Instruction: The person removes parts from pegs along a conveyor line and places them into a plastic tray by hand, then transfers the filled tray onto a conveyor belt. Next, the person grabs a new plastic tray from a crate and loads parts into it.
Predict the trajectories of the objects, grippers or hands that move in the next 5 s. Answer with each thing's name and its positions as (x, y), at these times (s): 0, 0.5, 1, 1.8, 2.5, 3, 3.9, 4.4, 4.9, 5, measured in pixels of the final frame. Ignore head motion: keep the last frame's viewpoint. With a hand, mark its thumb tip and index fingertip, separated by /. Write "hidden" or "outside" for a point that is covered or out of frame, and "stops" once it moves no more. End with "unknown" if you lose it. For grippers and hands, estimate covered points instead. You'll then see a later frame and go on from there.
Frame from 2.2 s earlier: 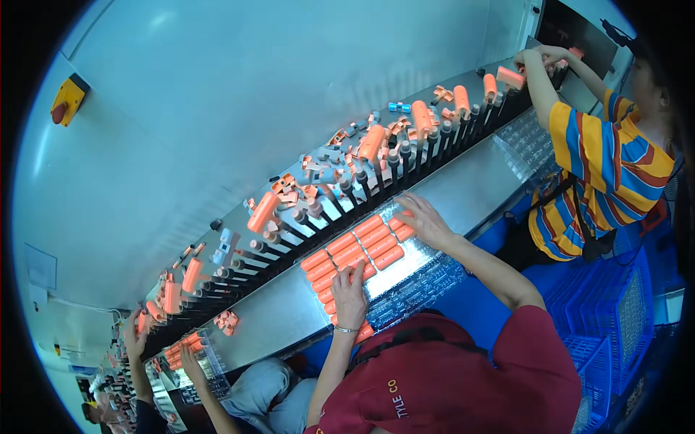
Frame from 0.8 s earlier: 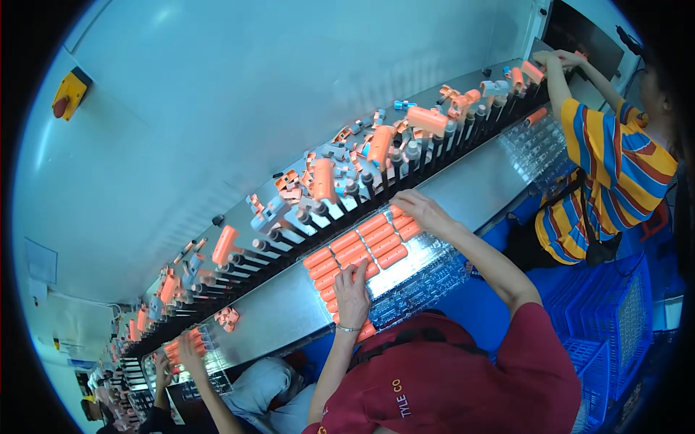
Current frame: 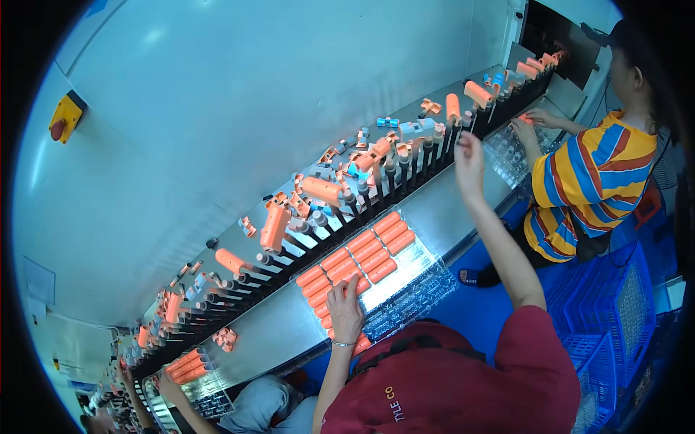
orange plastic shell: (453, 107) (444, 110) (450, 169) (450, 230) stops
orange plastic shell: hidden hidden (530, 66) (530, 66) (496, 79) (468, 97) (436, 125) (501, 181) stops
left hand: (354, 299)/(356, 278) (391, 274)/(393, 251) (411, 240)/(408, 223) (446, 204)/(444, 197) (476, 178)/(474, 171) (485, 168)/(483, 162) (513, 141)/(511, 136) (521, 134)/(519, 130) (542, 82)/(541, 74) (537, 69)/(534, 60)
right hand: (456, 150)/(459, 135) (443, 122)/(437, 111) (453, 181)/(446, 168) (496, 148)/(491, 136) (500, 85)/(499, 76) (494, 92)/(490, 85) (508, 87)/(506, 81) (543, 138)/(538, 130) (547, 112)/(544, 102) (548, 112)/(545, 103)

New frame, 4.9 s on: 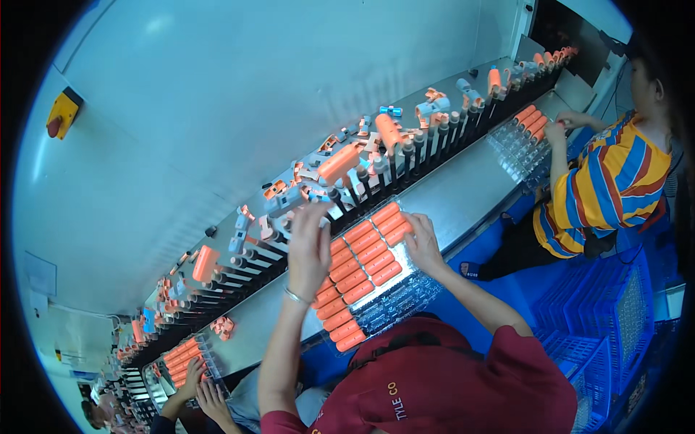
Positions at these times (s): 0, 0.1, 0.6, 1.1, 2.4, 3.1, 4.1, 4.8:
orange plastic shell: (339, 163) (339, 163) (310, 184) (300, 171) (483, 218) hidden (538, 157) (538, 157)
left hand: (327, 226)/(326, 207) (324, 190)/(318, 165) (307, 198)/(300, 179) (304, 185)/(297, 172) (521, 201)/(517, 177) (643, 82)/(622, 56) (625, 57)/(609, 46) (570, 45)/(569, 40)
right hand: (408, 235)/(405, 214) (411, 234)/(408, 214) (438, 220)/(433, 207) (470, 194)/(464, 183) (534, 140)/(527, 125) (551, 132)/(546, 118) (561, 115)/(557, 104) (565, 110)/(562, 101)

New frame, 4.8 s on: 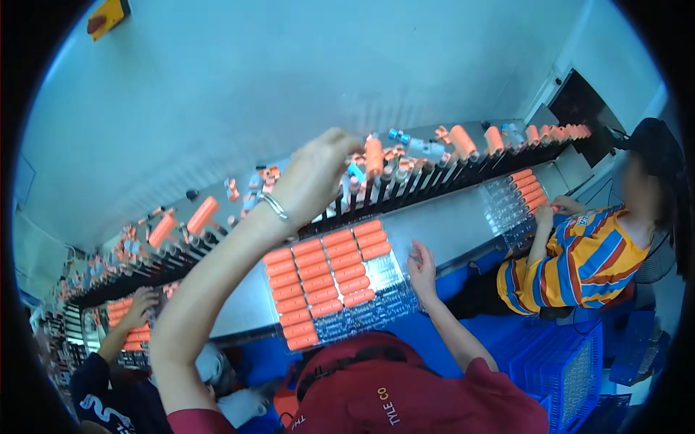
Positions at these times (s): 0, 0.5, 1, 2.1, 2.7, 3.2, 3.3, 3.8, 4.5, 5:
orange plastic shell: (374, 156) (295, 182) (220, 207) (356, 270) (353, 286) (351, 300) stops
orange plastic shell: (463, 141) (409, 150) (336, 167) (402, 261) stops
orange plastic shell: hidden hidden hidden (398, 153) (325, 181) (285, 206) (278, 234) (350, 314) (353, 309) (353, 309)
orange plastic shell: hidden hidden hidden (444, 141) (370, 156) (329, 186) (322, 196) (406, 272) stops
orange plastic shell: hidden hidden hidden hidden hidden (543, 147) (543, 147) (543, 147) (452, 135) (394, 228)
left hand: (351, 168)/(368, 150) (288, 186)/(295, 175) (210, 216)/(216, 193) (360, 276)/(362, 261) (324, 178)/(335, 175) (274, 214)/(279, 194) (279, 246)/(280, 230) (348, 327)/(355, 309) (344, 320)/(339, 309) (344, 321)/(335, 310)
right hand: (413, 258)/(417, 241) (424, 163)/(427, 145) (352, 170)/(346, 158) (443, 206)/(440, 197) (381, 169)/(379, 160) (346, 184)/(342, 174) (342, 205)/(338, 187) (415, 279)/(405, 265) (449, 144)/(460, 142) (413, 234)/(409, 216)

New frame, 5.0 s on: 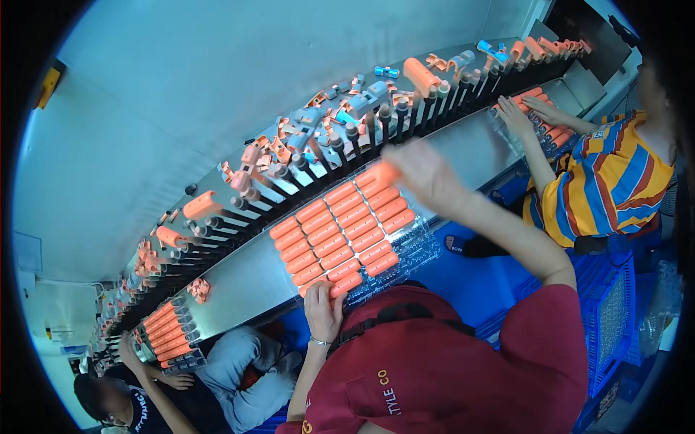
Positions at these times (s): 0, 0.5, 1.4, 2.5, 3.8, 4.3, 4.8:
orange plastic shell: (377, 177) (410, 240) stops
orange plastic shell: hidden (521, 53) (437, 82) (417, 251) stops
orange plastic shell: hidden hidden hidden hidden (448, 87) (448, 87) (347, 107)
left hand: (344, 295)/(332, 285) (345, 296)/(337, 286) (294, 266)/(278, 251) (302, 267)/(288, 249) (309, 265)/(296, 248) (313, 264)/(299, 247) unknown
right hand: (400, 181)/(391, 161) (435, 198)/(427, 177) (433, 75)/(415, 61) (454, 169)/(454, 146) (425, 243)/(415, 227) (367, 104)/(366, 91) (349, 124)/(357, 109)

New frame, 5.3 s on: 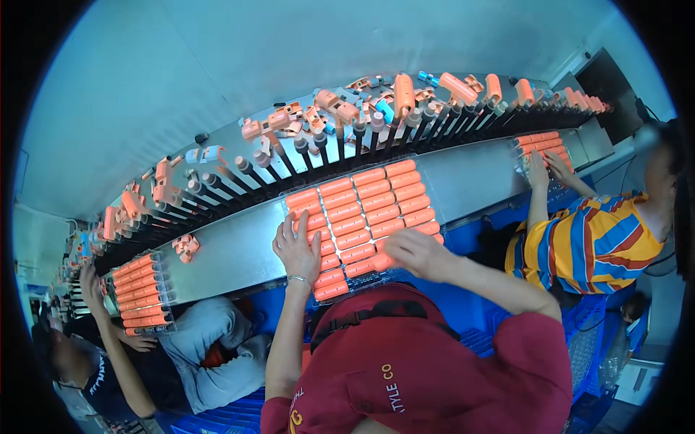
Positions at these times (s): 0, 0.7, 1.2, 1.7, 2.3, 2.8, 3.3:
clear plastic tray: (364, 227) (364, 227) (364, 227) (364, 227) (363, 226) (367, 229) (394, 332)
orange plastic shell: (386, 259) (404, 261) stops
orange plastic shell: (493, 88) (493, 88) (362, 111) (363, 285) (368, 281) stops
left hand: (318, 236)/(305, 214) (314, 233)/(303, 212) (316, 231)/(304, 211) (318, 240)/(306, 218) (291, 288)/(307, 283) (317, 277)/(324, 276) (407, 397)/(406, 383)
right hand: (395, 262)/(386, 247) (460, 125)/(462, 100) (372, 116)/(366, 101) (371, 294)/(362, 280) (440, 234)/(434, 230) (437, 207)/(425, 216) (432, 246)/(433, 254)

